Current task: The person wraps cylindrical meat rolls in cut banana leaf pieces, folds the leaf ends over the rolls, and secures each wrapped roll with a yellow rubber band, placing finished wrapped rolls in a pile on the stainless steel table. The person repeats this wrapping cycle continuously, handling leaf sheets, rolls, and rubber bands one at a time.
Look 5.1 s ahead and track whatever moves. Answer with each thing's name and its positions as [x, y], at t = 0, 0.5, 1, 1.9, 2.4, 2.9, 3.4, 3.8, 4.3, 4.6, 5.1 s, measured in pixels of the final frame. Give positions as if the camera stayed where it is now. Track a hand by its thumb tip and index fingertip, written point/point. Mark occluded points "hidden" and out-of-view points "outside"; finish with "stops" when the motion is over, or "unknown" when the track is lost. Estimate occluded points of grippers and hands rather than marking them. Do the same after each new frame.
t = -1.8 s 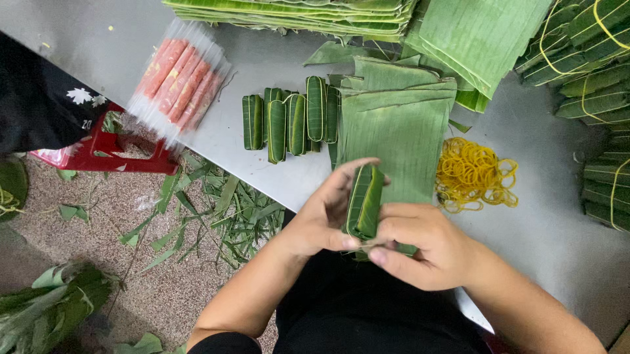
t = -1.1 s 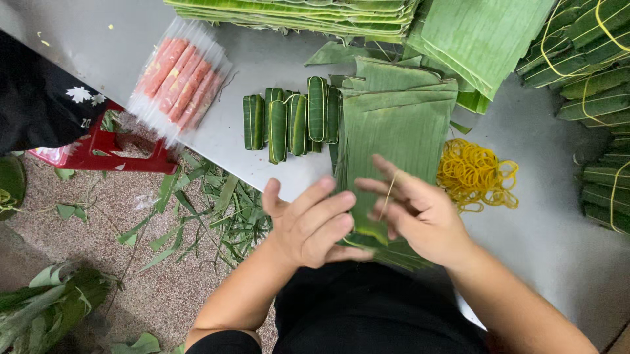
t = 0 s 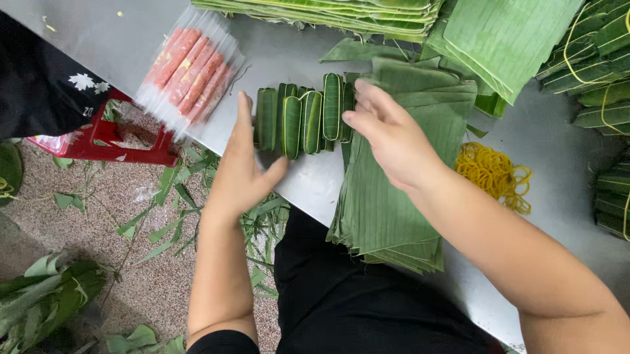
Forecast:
banana-leaf wrapped roll: [265, 120] [280, 108] hidden hidden hidden hidden hidden hidden hidden hidden hidden
bunch of leaf-wrapped rolls: [303, 118] [311, 122] [409, 178] [398, 192] [285, 252] [286, 229] [286, 224] [289, 221] [286, 236] [284, 245] [290, 215]
left hand: [287, 158]/[240, 87] [298, 118]/[292, 94] [408, 227]/[371, 114] [402, 254]/[369, 142] [292, 260]/[275, 210] [317, 244]/[251, 208] [319, 242]/[249, 205] [316, 243]/[244, 201] [301, 239]/[268, 203] [309, 245]/[259, 201] [308, 244]/[255, 198]
right hand: [350, 114]/[356, 82] [307, 111]/[327, 78] [407, 234]/[444, 111] [398, 233]/[416, 129] [322, 274]/[264, 191] [390, 182]/[391, 160] [500, 168]/[506, 162] [288, 175]/[291, 168] [245, 221]/[242, 206] [249, 209]/[248, 200] [304, 259]/[309, 271]

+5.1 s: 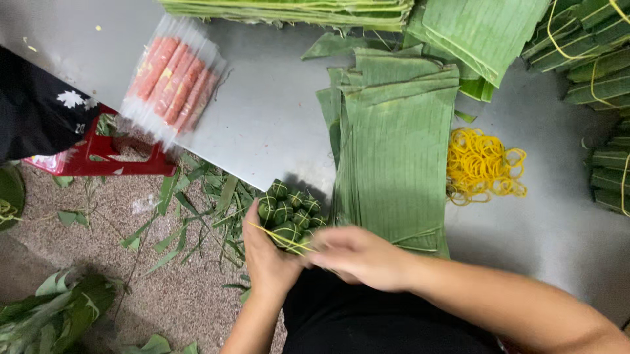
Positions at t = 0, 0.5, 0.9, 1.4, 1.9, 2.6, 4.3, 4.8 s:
bunch of leaf-wrapped rolls: [289, 214] [281, 224] [275, 226] [268, 148] stops
yellow rubber band: [281, 239] [283, 242] [300, 250] [297, 143] [299, 149] hidden hidden hidden
light green banana leaf piece: hidden hidden hidden hidden [241, 15] [322, 141] [84, 246] [123, 175]
thin leaf rib strip: hidden hidden hidden hidden hidden [433, 169] hidden [299, 46]
left hand: [310, 242]/[253, 201] [321, 236]/[253, 218] [313, 238]/[246, 225] [302, 177]/[225, 143] [232, 176]/[218, 155] [266, 161]/[247, 134] [9, 257]/[20, 235] [233, 217]/[213, 196]
right hand: [305, 258]/[312, 269] [282, 184]/[282, 181] [313, 218]/[296, 210] [313, 58]/[311, 46] outside [497, 73]/[447, 113] unknown

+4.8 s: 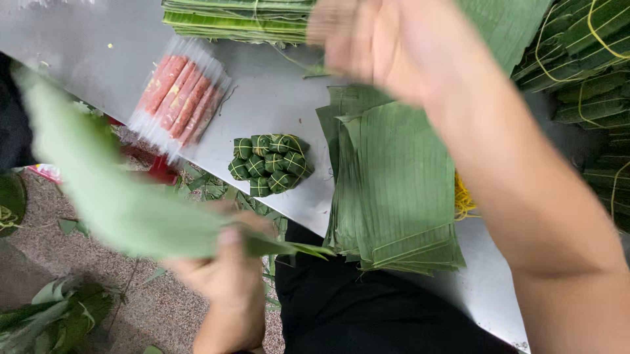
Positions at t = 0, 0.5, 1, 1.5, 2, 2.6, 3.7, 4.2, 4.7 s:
light green banana leaf piece: [128, 187] [398, 223] [425, 229] [408, 180] [401, 184] [399, 184] [395, 184] [397, 172] [383, 183]
pink meat roll in plastic: hidden hidden hidden hidden hidden [369, 216] [393, 205] hidden hidden
left hand: [234, 228]/[215, 208] [378, 186]/[398, 193] [408, 246]/[408, 228] [352, 249]/[360, 237] [203, 115]/[191, 108] [347, 215]/[361, 204] [379, 221]/[381, 201] [377, 199]/[379, 183] [370, 257]/[373, 237]
right hand: outside/[325, 17] [407, 300]/[387, 227] [425, 231]/[430, 222] [396, 216]/[379, 187] [391, 234]/[373, 204] [410, 225]/[400, 223] [399, 224]/[401, 202] [404, 198]/[402, 181] [398, 202]/[392, 180]

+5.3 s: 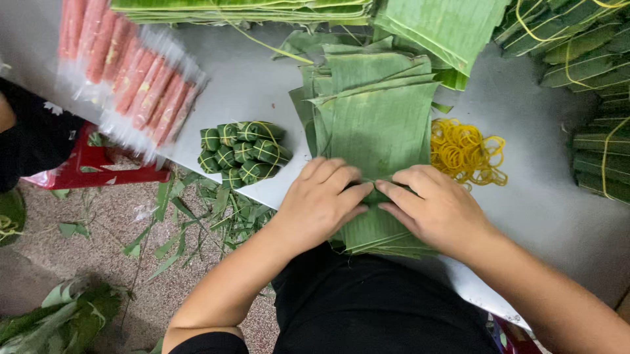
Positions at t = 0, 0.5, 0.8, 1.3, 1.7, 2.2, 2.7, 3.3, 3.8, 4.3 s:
banana leaf wrapper: [377, 172] [381, 159] [377, 140] [365, 170] [362, 178] [388, 199] [397, 218] [385, 210] [405, 223] [401, 248]
left hand: [363, 208]/[366, 189] [366, 185]/[366, 166] [370, 162]/[368, 129] [385, 193]/[379, 154] [379, 192]/[372, 159] [375, 239]/[373, 151] [379, 228]/[399, 186] [385, 240]/[400, 186] [397, 255]/[409, 190] [405, 270]/[412, 200]
right hand: [384, 208]/[380, 184] [385, 186]/[383, 161] [393, 162]/[386, 139] [399, 174]/[391, 134] [378, 226]/[367, 188] [390, 233]/[382, 177] [390, 232]/[382, 212] [379, 256]/[379, 227] [417, 189]/[402, 183] [416, 208]/[408, 201]

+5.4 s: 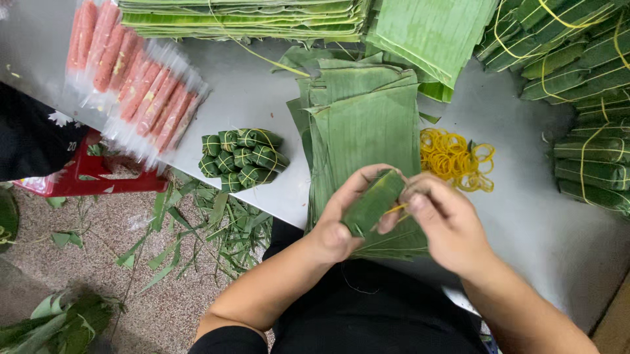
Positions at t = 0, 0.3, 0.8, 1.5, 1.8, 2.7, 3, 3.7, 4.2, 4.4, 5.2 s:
banana leaf wrapper: [373, 204] [274, 171] [357, 200] [362, 211] [374, 202] [370, 248] [330, 219] [365, 192] [342, 218] [327, 209] hidden
yellow rubber band: [396, 208] [404, 179] [359, 203] [362, 214] [373, 205] [372, 248] [331, 219] [368, 194] [342, 218] [326, 208] hidden
left hand: [351, 240]/[391, 176] [252, 223]/[319, 148] [367, 239]/[343, 151] [388, 237]/[339, 171] [392, 245]/[351, 158] [364, 291]/[366, 198] [343, 261]/[312, 183] [368, 238]/[366, 161] [317, 237]/[349, 179] [251, 238]/[288, 210] [249, 203]/[247, 187]
right hand: [425, 194]/[413, 199] [522, 153]/[495, 176] [386, 257]/[386, 251] [438, 210]/[398, 179] [405, 224]/[375, 207] [391, 229]/[363, 196] [336, 205]/[320, 175] [383, 214]/[385, 202] [360, 232]/[352, 200] [341, 222]/[333, 183] [230, 207]/[210, 184]

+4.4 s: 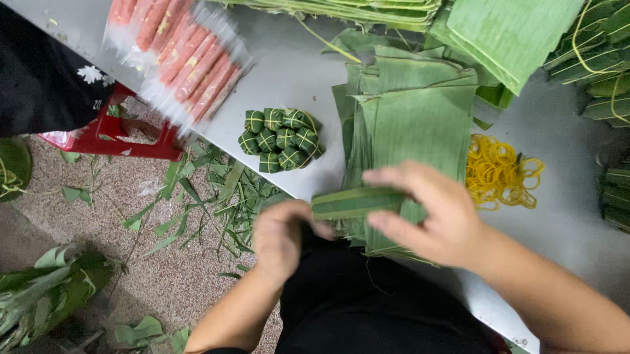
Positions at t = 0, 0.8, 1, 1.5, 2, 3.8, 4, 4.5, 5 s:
bunch of leaf-wrapped rolls: [281, 139] [281, 139] [281, 139] [294, 141] [311, 144] hidden hidden hidden hidden
light green banana leaf sheet: hidden hidden hidden hidden hidden hidden hidden outside [453, 93]
left hand: [275, 221]/[312, 198] [268, 185]/[268, 169] [268, 182]/[256, 168] [320, 175]/[263, 112] [331, 187]/[277, 114] unknown
right hand: [369, 219]/[367, 178] [254, 188]/[238, 161] [269, 195]/[246, 150] [321, 138]/[331, 121] [325, 196]/[318, 87] [444, 197]/[452, 184] [429, 179]/[426, 163] [433, 107]/[417, 97] [474, 107]/[467, 85]

